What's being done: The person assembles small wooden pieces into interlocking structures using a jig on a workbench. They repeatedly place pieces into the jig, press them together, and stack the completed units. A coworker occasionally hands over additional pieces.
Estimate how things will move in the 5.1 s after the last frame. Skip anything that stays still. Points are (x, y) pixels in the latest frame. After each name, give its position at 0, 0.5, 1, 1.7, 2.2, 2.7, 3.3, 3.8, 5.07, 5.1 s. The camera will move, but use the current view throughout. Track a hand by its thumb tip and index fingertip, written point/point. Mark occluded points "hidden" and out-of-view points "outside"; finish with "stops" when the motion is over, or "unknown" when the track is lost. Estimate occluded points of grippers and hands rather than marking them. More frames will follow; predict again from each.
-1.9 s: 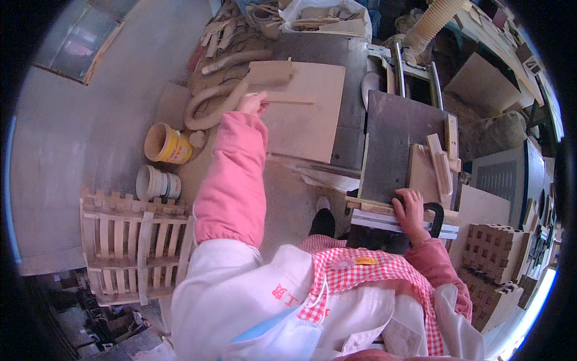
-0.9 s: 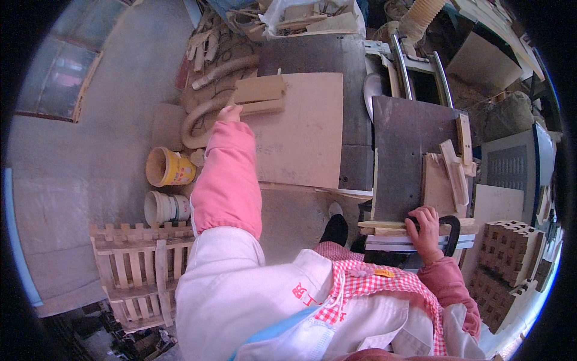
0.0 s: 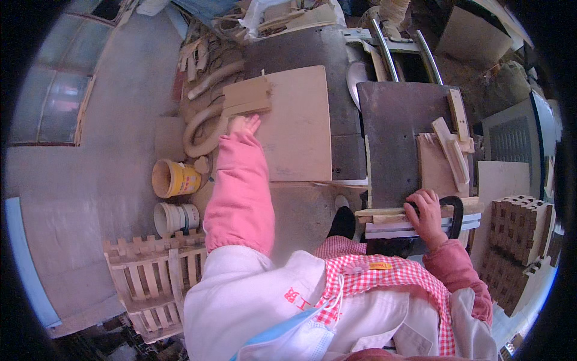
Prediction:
bundle of thin wooden strips: hidden hidden (546, 229) (546, 229) (544, 215) (542, 214) (542, 216) (534, 181) (386, 180) (387, 182)
left hand: (240, 116)/(245, 113) (247, 114)/(249, 113) (384, 198)/(384, 192) (405, 188)/(405, 183) (455, 209)/(456, 206) (431, 203)/(433, 200) (422, 211)/(423, 207) (401, 207)/(400, 202) (395, 221)/(396, 207) (395, 221)/(396, 207)
right hand: (407, 206)/(412, 201) (401, 206)/(406, 201) (486, 201)/(489, 188) (547, 226)/(555, 217) (539, 203)/(546, 196) (539, 204)/(543, 197) (541, 220)/(542, 213) (534, 194)/(537, 180) (393, 177)/(392, 168) (394, 180)/(393, 170)

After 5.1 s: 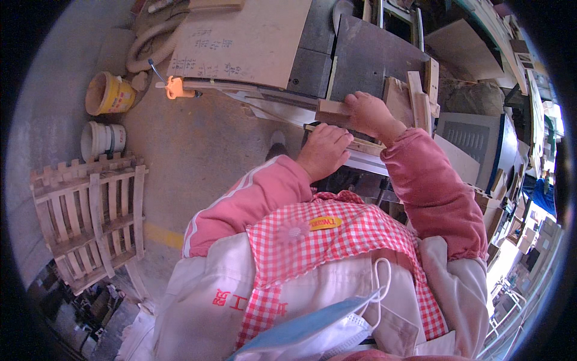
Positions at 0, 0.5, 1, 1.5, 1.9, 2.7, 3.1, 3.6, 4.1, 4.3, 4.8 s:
bundle of thin wooden strips: (343, 115) (345, 116) (348, 108) (349, 103) (348, 105) stops
wooden push block with handle: (420, 104) (420, 104) (420, 104) (420, 104) (420, 104) (420, 104) (420, 104) (418, 106) (417, 105) (416, 103) (380, 81)
left hand: (346, 154)/(351, 139) (346, 154)/(351, 140) (346, 155)/(351, 140) (342, 138)/(343, 126) (319, 67)/(316, 64) (311, 87)/(307, 86) (319, 66)/(314, 62) (315, 78)/(311, 78) (305, 103)/(304, 104) (312, 70)/(309, 64) (322, 79)/(326, 64)
right hand: (351, 114)/(352, 105) (356, 105)/(355, 100) (361, 87)/(357, 82) (361, 73)/(357, 67) (362, 81)/(357, 75) (434, 109)/(436, 99) (426, 108)/(432, 98) (418, 107)/(427, 94) (417, 104)/(426, 91) (416, 105)/(425, 90) (380, 77)/(386, 64)

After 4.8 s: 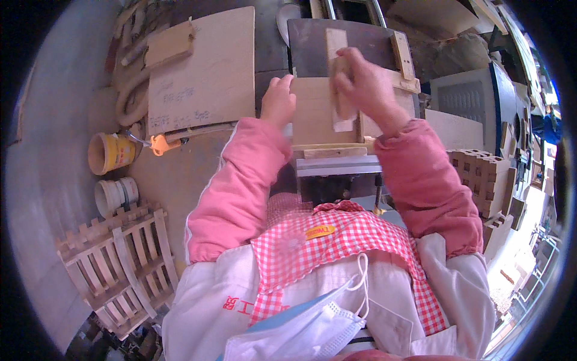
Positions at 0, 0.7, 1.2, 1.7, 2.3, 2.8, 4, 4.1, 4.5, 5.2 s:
wooden push block with handle: (340, 80) (320, 97) (318, 102) stops
left hand: (291, 93)/(290, 76) (291, 93)/(293, 78) (286, 81)/(288, 83) (288, 97)/(288, 100) (286, 116)/(290, 120) (287, 125)/(289, 124) (286, 72)/(288, 77) (287, 73)/(288, 78) (288, 100)/(292, 106) (283, 105)/(284, 102)
right hand: (340, 75)/(344, 58) (319, 83)/(325, 78) (318, 81)/(318, 83) (320, 82)/(321, 82) (319, 81)/(320, 83) (322, 86)/(325, 81) (321, 93)/(329, 85) stops

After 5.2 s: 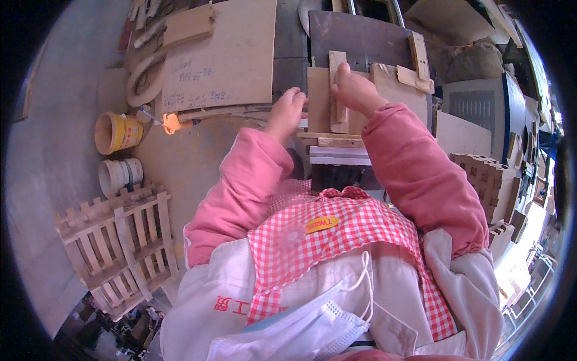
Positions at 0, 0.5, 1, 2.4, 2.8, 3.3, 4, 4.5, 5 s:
bundle of thin wooden strips: (329, 102) (330, 100) (330, 100) (326, 48) (326, 38) (326, 25) (327, 39) (339, 90) (337, 108)
wooden push block with handle: (339, 93) (336, 93) (337, 85) (330, 17) (327, 6) outside (331, 9) (384, 54) (414, 89)
dark sliding saw table with clamped jig: (363, 69) (363, 69) (364, 65) (359, 21) (357, 12) (357, 2) (359, 15) (363, 63) (363, 77)
left hand: (300, 93)/(300, 90) (301, 102)/(299, 94) (349, 173)/(356, 141) (351, 111)/(355, 75) (351, 96)/(353, 66) (352, 80)/(353, 50) (352, 98)/(353, 68) (346, 160)/(353, 125) (307, 86)/(300, 86)
right hand: (337, 84)/(345, 74) (337, 83)/(345, 74) (337, 84)/(346, 75) (332, 35)/(344, 27) (331, 25)/(343, 17) (329, 13)/(342, 6) (334, 26)/(344, 18) (366, 55)/(370, 42) (363, 77)/(361, 66)

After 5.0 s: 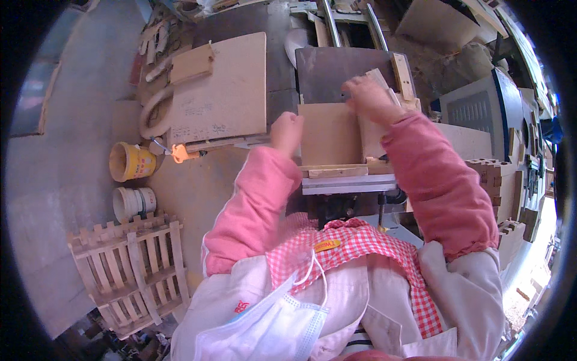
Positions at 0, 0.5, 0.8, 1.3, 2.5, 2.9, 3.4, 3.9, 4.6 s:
left hand: (299, 115)/(294, 116) (303, 118)/(297, 118) (304, 121)/(299, 118) (308, 128)/(304, 123) (306, 146)/(299, 142) (306, 154)/(298, 155) (302, 137)/(307, 143) (304, 143)/(300, 138) (298, 140)/(294, 136)
right hand: (349, 100)/(347, 90) (330, 107)/(329, 100) (326, 94)/(325, 91) (325, 107)/(323, 102) (326, 141)/(322, 122) (329, 146)/(321, 126) (326, 131)/(324, 123) (332, 119)/(328, 111) (331, 121)/(327, 114)

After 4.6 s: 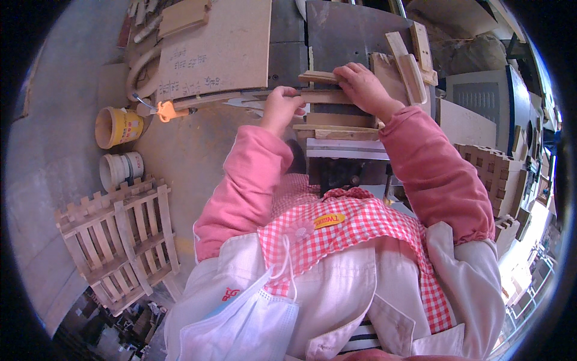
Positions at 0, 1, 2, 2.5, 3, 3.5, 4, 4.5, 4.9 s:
bundle of thin wooden strips: (332, 96) (328, 75) (329, 79) (327, 92) (332, 90) (319, 89) (200, 37) (184, 45) (187, 43)
left hand: (302, 98)/(296, 93) (301, 74)/(301, 70) (299, 91)/(290, 92) (307, 110)/(300, 105) (289, 70)/(303, 64) (301, 86)/(298, 75) (176, 41)/(178, 43) (160, 47)/(163, 49) (164, 46)/(167, 47)
right hand: (341, 80)/(337, 73) (334, 65)/(331, 57) (338, 85)/(333, 70) (336, 97)/(331, 79) (346, 98)/(341, 79) (338, 103)/(334, 87) (357, 118)/(359, 109) (357, 121)/(359, 116) (355, 123)/(359, 116)

